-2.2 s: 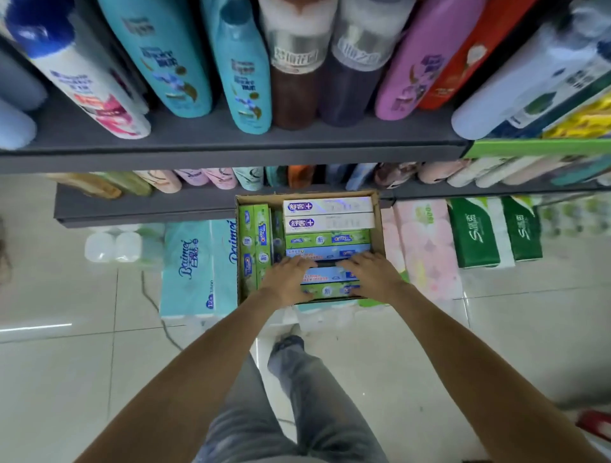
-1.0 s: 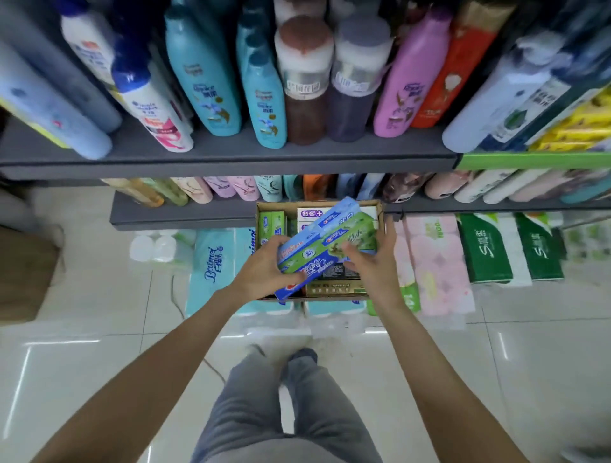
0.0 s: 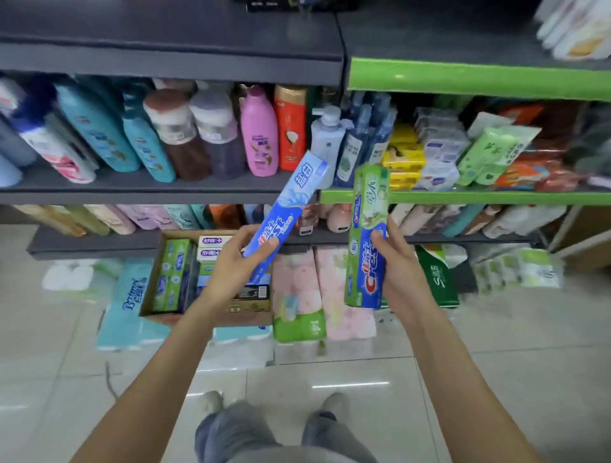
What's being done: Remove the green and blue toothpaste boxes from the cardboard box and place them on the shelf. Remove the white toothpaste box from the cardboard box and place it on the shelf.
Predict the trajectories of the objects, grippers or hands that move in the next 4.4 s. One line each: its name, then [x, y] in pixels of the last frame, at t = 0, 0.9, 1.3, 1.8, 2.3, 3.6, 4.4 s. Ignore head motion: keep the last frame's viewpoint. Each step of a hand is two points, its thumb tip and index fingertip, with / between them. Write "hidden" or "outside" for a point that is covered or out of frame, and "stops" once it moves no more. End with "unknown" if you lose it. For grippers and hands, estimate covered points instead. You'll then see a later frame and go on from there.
green Crest toothpaste box: [368, 236] outside outside outside [420, 6] outside outside
blue Crest toothpaste box: [285, 214] [375, 13] [369, 21] [434, 12] [433, 43] outside outside
left hand: [280, 240]/[273, 233] [377, 38]/[359, 19] [374, 43]/[353, 20] [444, 7]/outside [427, 39]/[421, 14] outside [343, 157]/[339, 146]
right hand: [370, 230]/[378, 207] outside outside outside [448, 6]/outside outside [386, 162]/[374, 156]

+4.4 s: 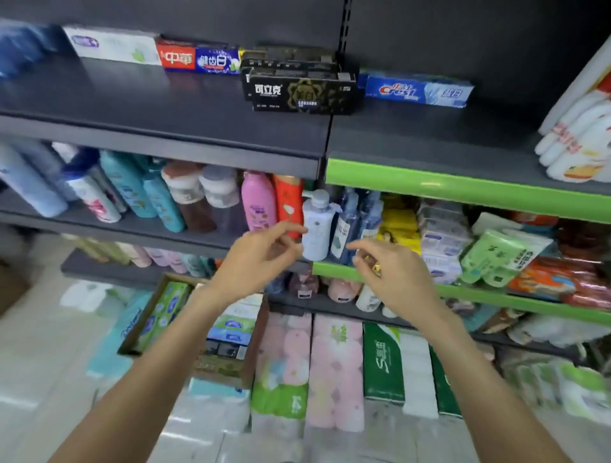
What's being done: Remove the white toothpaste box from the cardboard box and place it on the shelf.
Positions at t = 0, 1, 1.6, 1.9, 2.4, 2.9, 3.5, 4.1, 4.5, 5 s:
white toothpaste box with purple logo: [242, 310] [223, 303] [210, 302] [191, 270] [140, 313] [87, 136] [95, 38] [24, 2] stops
white toothpaste box with purple logo: [248, 299] [226, 290] [214, 288] [184, 261] [136, 284] [52, 197] outside [47, 70] [111, 58] [131, 62]
left hand: [302, 247]/[308, 233] [205, 307]/[211, 279] [195, 309]/[202, 275] [175, 298]/[177, 283] [98, 290]/[139, 300] outside outside outside [49, 35]/[57, 21] [89, 48]/[87, 22]
right hand: [355, 255]/[346, 246] [232, 311]/[235, 283] [220, 306]/[218, 273] [200, 304]/[209, 259] [172, 314]/[155, 277] [86, 176]/[116, 124] [106, 36]/[100, 18] [67, 39]/[53, 11] [119, 53]/[125, 31] [133, 61]/[136, 56]

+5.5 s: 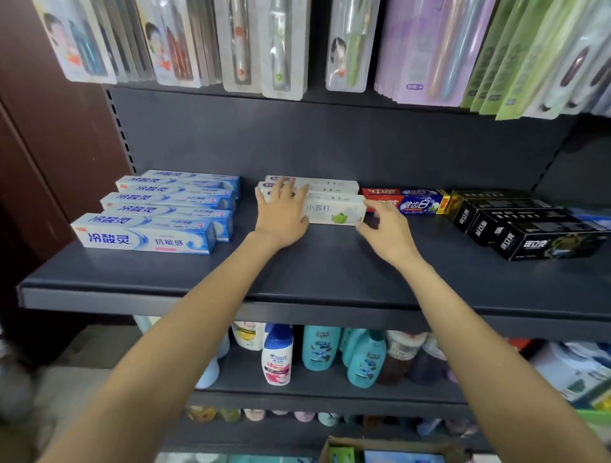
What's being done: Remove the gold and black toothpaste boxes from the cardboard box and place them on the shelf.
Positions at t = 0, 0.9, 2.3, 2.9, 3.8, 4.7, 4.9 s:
gold toothpaste box: outside outside outside outside outside [609, 362] [594, 302]
left hand: [305, 215]/[304, 183] outside outside outside outside [576, 361]/[545, 333] [567, 304]/[521, 278]
right hand: [358, 224]/[361, 202] outside outside outside outside outside outside

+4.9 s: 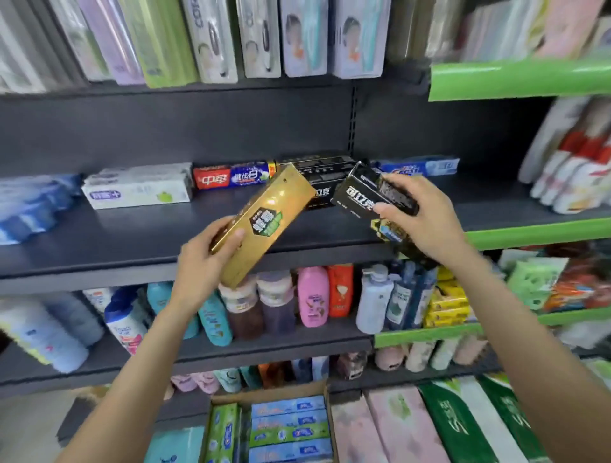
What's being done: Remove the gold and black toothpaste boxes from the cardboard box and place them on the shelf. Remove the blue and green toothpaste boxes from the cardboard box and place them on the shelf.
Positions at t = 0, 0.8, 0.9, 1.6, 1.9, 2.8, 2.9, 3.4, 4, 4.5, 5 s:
black toothpaste box: [387, 212] [337, 185] stops
gold toothpaste box: [263, 225] [328, 215] [339, 217] [344, 219] [336, 211] hidden hidden hidden [333, 215] stops
blue Crest toothpaste box: [290, 451] [290, 451] [290, 451] [290, 451] [290, 451] [290, 451] [255, 442] [251, 430] [289, 395] [476, 235] [437, 174]
green Crest toothpaste box: [289, 434] [289, 434] [289, 434] [289, 434] [289, 434] [289, 434] [281, 438] [294, 413] [295, 386] [333, 271] [425, 197]
left hand: [244, 231]/[243, 219] [315, 215]/[308, 197] [329, 221]/[318, 200] [298, 229]/[286, 218] [282, 211]/[284, 210] [227, 459]/[222, 431] [232, 461]/[228, 431] [241, 434]/[233, 412] [283, 396]/[283, 369] [348, 258]/[347, 245] [453, 178]/[426, 184]
right hand: [373, 206]/[378, 179] [355, 202]/[363, 163] [368, 212]/[369, 182] [384, 217]/[385, 191] [375, 213]/[375, 194] [291, 452]/[288, 416] [293, 454]/[289, 412] [274, 448]/[293, 420] [329, 399]/[325, 387] [474, 244]/[487, 220] [437, 173]/[429, 159]

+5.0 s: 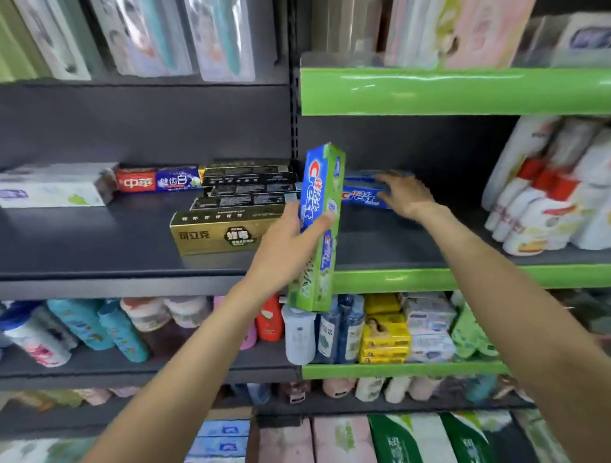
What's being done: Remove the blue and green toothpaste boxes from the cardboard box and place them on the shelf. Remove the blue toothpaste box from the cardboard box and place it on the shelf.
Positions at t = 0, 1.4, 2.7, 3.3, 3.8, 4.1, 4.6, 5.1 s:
blue Crest toothpaste box: [368, 195] [372, 183] stops
green Crest toothpaste box: [318, 227] [377, 196] stops
blue Crest toothpaste box: [218, 446] [218, 446] [212, 449] outside [136, 442] [135, 431] [164, 432] [211, 391]
blue Crest toothpaste box: [223, 429] [223, 429] [212, 434] [166, 462] [121, 412] [109, 404] [94, 417] [121, 395]
left hand: [338, 210]/[324, 211] [307, 286]/[314, 281] outside/[139, 447] outside/[137, 416] outside/[113, 449] outside/[106, 437] [69, 441]/[90, 426] [105, 418]/[117, 398]
right hand: [379, 191]/[374, 174] [369, 265]/[361, 258] [215, 452]/[216, 420] outside/[172, 442] [136, 421]/[169, 379] [102, 440]/[122, 426] [148, 427]/[154, 421] [189, 412]/[198, 394]

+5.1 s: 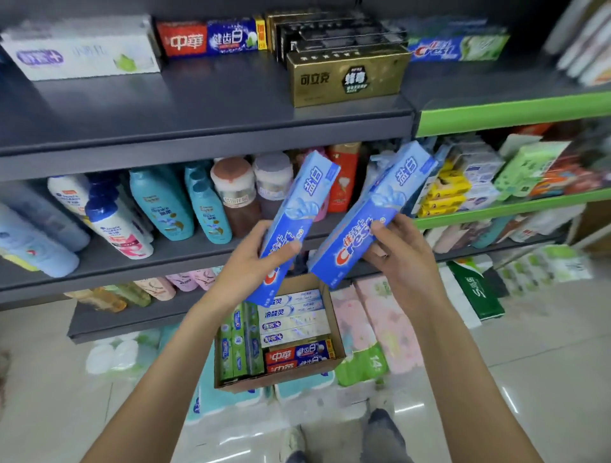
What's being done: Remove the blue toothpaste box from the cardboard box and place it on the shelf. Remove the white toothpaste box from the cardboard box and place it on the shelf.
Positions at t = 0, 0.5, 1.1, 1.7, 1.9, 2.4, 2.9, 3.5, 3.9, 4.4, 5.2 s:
blue Crest toothpaste box: [372, 215] [502, 119] [445, 66] [432, 56] stops
blue Crest toothpaste box: [294, 229] [416, 110] [400, 93] [433, 82] [420, 86] [424, 76] stops
white toothpaste box with purple logo: [295, 334] [295, 334] [295, 334] [295, 334] [295, 334] [295, 334] [295, 334] [285, 333] [270, 312] [285, 304] [320, 215]
white toothpaste box with purple logo: [293, 322] [293, 322] [293, 322] [293, 322] [293, 322] [293, 322] [293, 322] [282, 321] [246, 304] [261, 309] [178, 255]
left hand: [299, 241]/[291, 232] [486, 132]/[445, 100] [481, 93]/[442, 61] [466, 73]/[478, 37] [445, 65]/[446, 38] [374, 201]/[371, 205] [244, 335]/[232, 313] [246, 339]/[231, 317] [254, 309]/[241, 299] [267, 299]/[254, 283] [199, 239]/[152, 225]
right hand: [370, 225]/[371, 213] outside [508, 40]/[514, 33] [507, 68]/[507, 37] [507, 59]/[506, 36] [408, 205]/[395, 206] [293, 322]/[281, 304] [292, 343]/[287, 312] [268, 316]/[272, 300] [289, 299]/[287, 299] [309, 217]/[310, 186]

